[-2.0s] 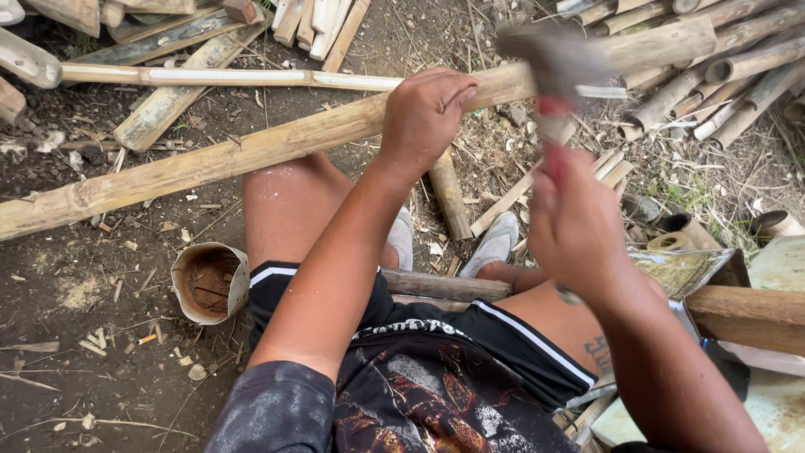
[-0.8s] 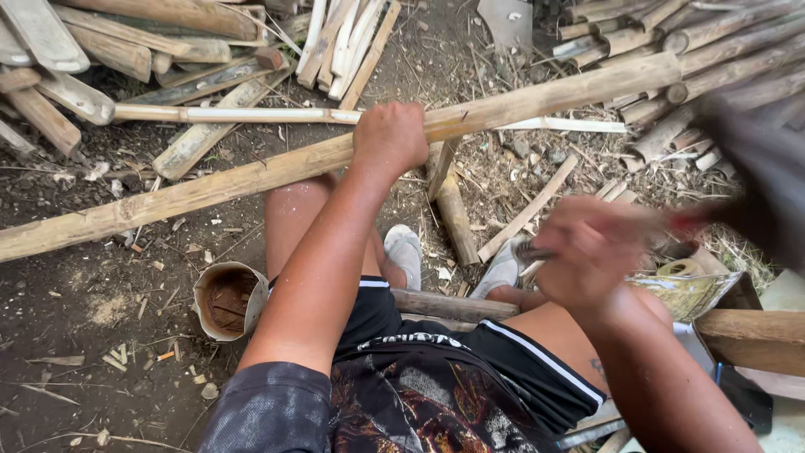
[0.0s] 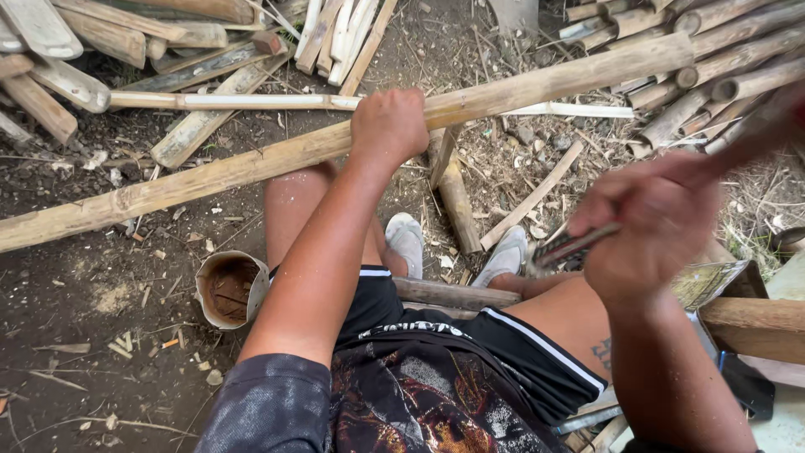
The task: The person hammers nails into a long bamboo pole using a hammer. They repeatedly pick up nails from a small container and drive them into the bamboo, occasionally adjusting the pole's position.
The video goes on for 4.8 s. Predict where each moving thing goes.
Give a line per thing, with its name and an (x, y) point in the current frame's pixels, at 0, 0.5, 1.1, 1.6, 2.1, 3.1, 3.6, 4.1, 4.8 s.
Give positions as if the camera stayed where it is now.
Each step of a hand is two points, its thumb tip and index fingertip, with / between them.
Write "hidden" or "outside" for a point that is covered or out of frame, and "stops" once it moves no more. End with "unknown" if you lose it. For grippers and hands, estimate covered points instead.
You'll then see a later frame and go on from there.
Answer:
red-handled claw hammer: (711, 170) (488, 169) (488, 176) (528, 166) (553, 164) (528, 156) (577, 152) (523, 233) (433, 246)
long split bamboo pole: (340, 138) (341, 141) (344, 137) (343, 138) (343, 140) (342, 141) (337, 145) (362, 79) (449, 77)
short tan bamboo slat: (444, 156) (440, 162) (443, 158) (446, 155) (445, 155) (443, 156) (445, 156) (532, 88) (539, 104)
left hand: (409, 120)/(411, 116) (419, 134)/(411, 116) (426, 122)/(414, 118) (420, 120)/(417, 118) (417, 121)/(417, 118) (417, 122)/(416, 116) (414, 137)/(404, 108) (447, 72)/(434, 50) (469, 86)/(452, 68)
right hand: (635, 188)/(612, 183) (486, 197)/(500, 188) (497, 202)/(513, 194) (521, 189)/(534, 183) (545, 184)/(539, 189) (523, 180)/(525, 192) (561, 172)/(559, 186) (512, 234)/(510, 239) (532, 239)/(552, 237)

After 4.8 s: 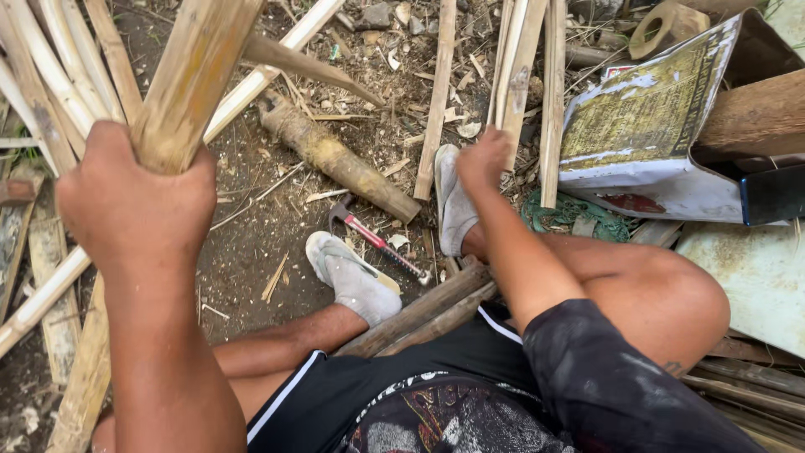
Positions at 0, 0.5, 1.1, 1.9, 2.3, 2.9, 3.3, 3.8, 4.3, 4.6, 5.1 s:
long split bamboo pole: (157, 170) (184, 158) (183, 163) (190, 159) (191, 146) (168, 241) (164, 265) (105, 317) outside (108, 448) (193, 438)
short tan bamboo slat: (312, 69) (322, 74) (322, 76) (325, 76) (327, 77) (316, 84) (319, 92) (274, 133) (314, 325) (258, 353) (238, 302)
short tan bamboo slat: (522, 69) (522, 69) (522, 69) (510, 79) (529, 74) (484, 81) (527, 159) (421, 187) (261, 349) (216, 392) (178, 373)
short whitish bamboo slat: (509, 57) (511, 73) (484, 67) (467, 58) stops
left hand: (196, 150)/(150, 151) (202, 164)/(169, 163) (207, 159)/(170, 161) (204, 165)/(175, 166) (212, 155)/(183, 152) (191, 264)/(65, 242) (196, 274)/(149, 266) (172, 291)/(109, 294) outside/(12, 444) (174, 452)/(57, 416) (244, 451)/(166, 399)
right hand: (466, 149)/(484, 131) (494, 146)/(498, 147) (484, 139)/(469, 146) (490, 151)/(478, 147) (494, 152)/(497, 160) (540, 167)/(553, 158) (596, 151)/(619, 138) (421, 152)/(427, 159) (229, 312)/(251, 312) (200, 361)/(182, 330) (260, 384)/(252, 332)

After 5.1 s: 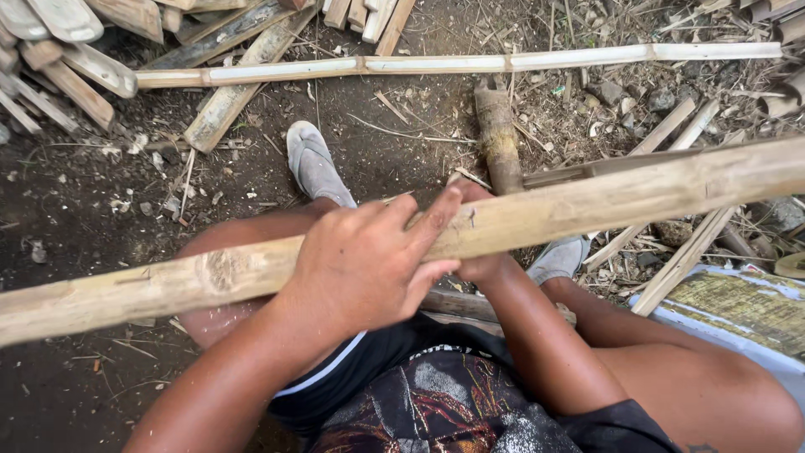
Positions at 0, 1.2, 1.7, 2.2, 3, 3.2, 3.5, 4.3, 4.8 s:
red-handled claw hammer: (472, 228) (472, 228) (472, 228) (472, 228) (472, 228) (488, 224) (522, 216) (771, 156) outside
long split bamboo pole: (434, 233) (479, 271) (495, 281) (507, 277) (509, 223) (516, 209) (510, 201) (491, 164) (480, 171)
short tan bamboo slat: (604, 169) (624, 99) (638, 128) (646, 127) (679, 120) (707, 117) (704, 128) (625, 177) (619, 179)
short tan bamboo slat: (459, 185) (475, 186) (487, 189) (495, 182) (516, 178) (521, 164) (520, 159) hidden hidden
left hand: (452, 271)/(452, 193) (482, 290)/(495, 229) (491, 297)/(516, 240) (512, 302)/(526, 243) (508, 265)/(509, 190) (512, 250)/(514, 174) (526, 235)/(523, 165) (516, 203)/(503, 134) (511, 204)/(499, 134)
right hand: (436, 247)/(447, 210) (473, 214)/(482, 221) (489, 225)/(499, 230) (494, 222)/(503, 228) (463, 234)/(480, 217) (454, 230)/(470, 214) (463, 234)/(478, 218) outside outside

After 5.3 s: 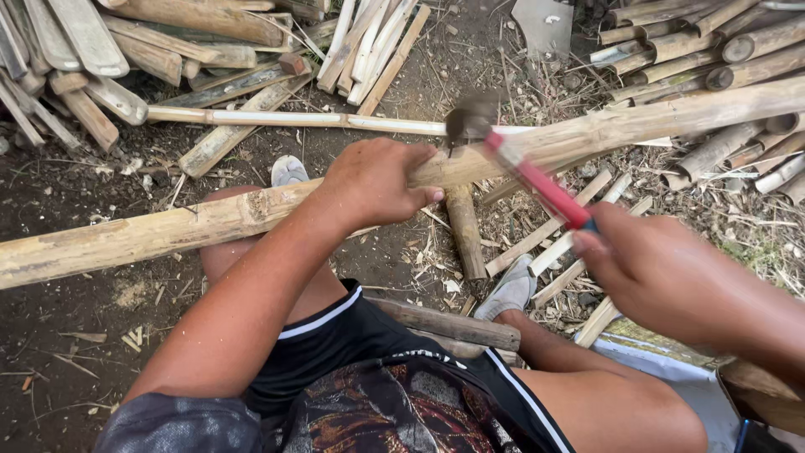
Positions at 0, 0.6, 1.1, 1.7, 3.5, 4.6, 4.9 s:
red-handled claw hammer: (541, 185) (699, 141) (734, 160) (574, 147) hidden (487, 117) (491, 108)
long split bamboo pole: (421, 172) (424, 169) (426, 170) (423, 175) hidden (372, 177) (379, 168)
short tan bamboo slat: (522, 182) (529, 180) (535, 179) (512, 189) hidden (471, 190) (569, 152)
left hand: (441, 199)/(431, 155) (443, 197)/(435, 149) (446, 201)/(425, 176) (440, 204)/(420, 184) (264, 300)/(256, 288) (201, 284)/(190, 272) (433, 164)/(439, 149)
right hand: (594, 235)/(614, 254) (634, 236)/(624, 239) (605, 220)/(609, 226) (591, 216)/(597, 220) unknown

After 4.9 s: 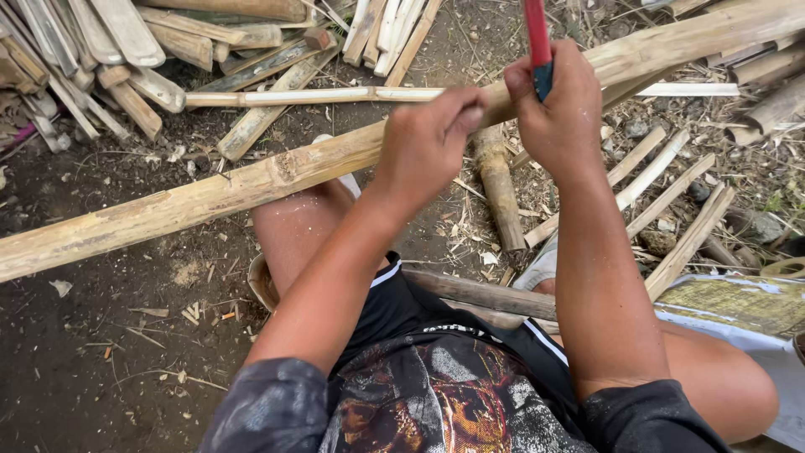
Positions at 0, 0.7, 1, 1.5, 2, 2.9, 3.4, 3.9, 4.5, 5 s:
red-handled claw hammer: (538, 44) (647, 146) (645, 146) (644, 136) (557, 134) (784, 205) (609, 109) (557, 133) (732, 141) (792, 170)
long split bamboo pole: (415, 130) (403, 120) (395, 122) (393, 124) (412, 115) (420, 109) stops
short tan bamboo slat: (625, 93) (580, 108) (571, 114) (570, 113) (599, 90) (586, 100) (570, 118) (599, 93) (587, 101) (586, 99)
short tan bamboo slat: (444, 163) (454, 170) (451, 173) (451, 169) (451, 166) (451, 149) stops
left hand: (474, 115)/(480, 99) (483, 79)/(483, 75) (483, 82)/(484, 80) (483, 86)/(485, 79) (463, 123)/(446, 87) (418, 119)/(411, 113) (418, 120)/(414, 118) (416, 117)/(412, 117) (424, 119)/(416, 112) (424, 124)/(416, 115)
right hand: (506, 69)/(529, 73) (629, 182)/(611, 161) (625, 204)/(616, 175) (587, 180)/(587, 169) (557, 165)/(576, 172) (625, 197)/(606, 197) (584, 184)/(580, 176) (570, 160)/(575, 173) (639, 199)/(619, 188) (659, 181)/(632, 176)

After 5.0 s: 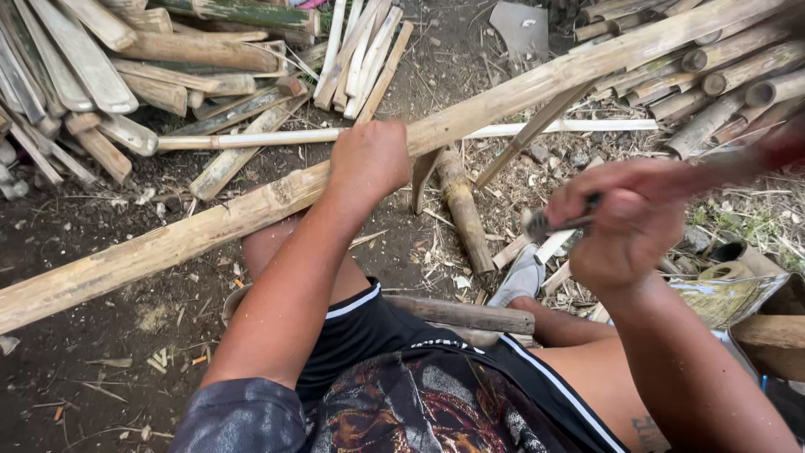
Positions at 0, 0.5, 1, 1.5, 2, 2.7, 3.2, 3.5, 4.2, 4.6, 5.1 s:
red-handled claw hammer: (692, 179) (503, 238) (440, 256) (475, 257) stops
long split bamboo pole: (396, 143) (392, 142) (437, 95) (470, 126) (494, 126) (508, 127) (482, 201) (466, 197) (415, 90) (444, 76) (442, 124)
short tan bamboo slat: (531, 131) (531, 125) (606, 108) (608, 134) (626, 135) (649, 128) (661, 173) (651, 151) (593, 90) (613, 74) hidden
short tan bamboo slat: (421, 179) (422, 175) (519, 113) (536, 141) (555, 138) (570, 139) (551, 176) (564, 164) (552, 89) (557, 86) hidden
short tan bamboo slat: (619, 214) (619, 214) (619, 214) (619, 214) (607, 230) (616, 216) (630, 255) (636, 268) (506, 150) (478, 126) (466, 124)
left hand: (396, 155)/(388, 148) (394, 152)/(389, 138) (492, 89)/(491, 69) (529, 124)/(518, 94) (501, 150)/(496, 98) (503, 160)/(501, 94) (368, 216)/(356, 186) (395, 230)/(383, 193) (419, 117)/(407, 83) (406, 108)/(404, 69) (423, 149)/(430, 102)
right hand: (591, 187)/(571, 186) (502, 257)/(509, 256) (425, 243)/(431, 225) (423, 196)/(422, 176) (545, 283)/(550, 288) (550, 260)/(552, 260) (624, 282)/(634, 290) (671, 265)/(685, 275) (516, 130)/(514, 139) (433, 156)/(432, 161) (429, 161)/(423, 154)

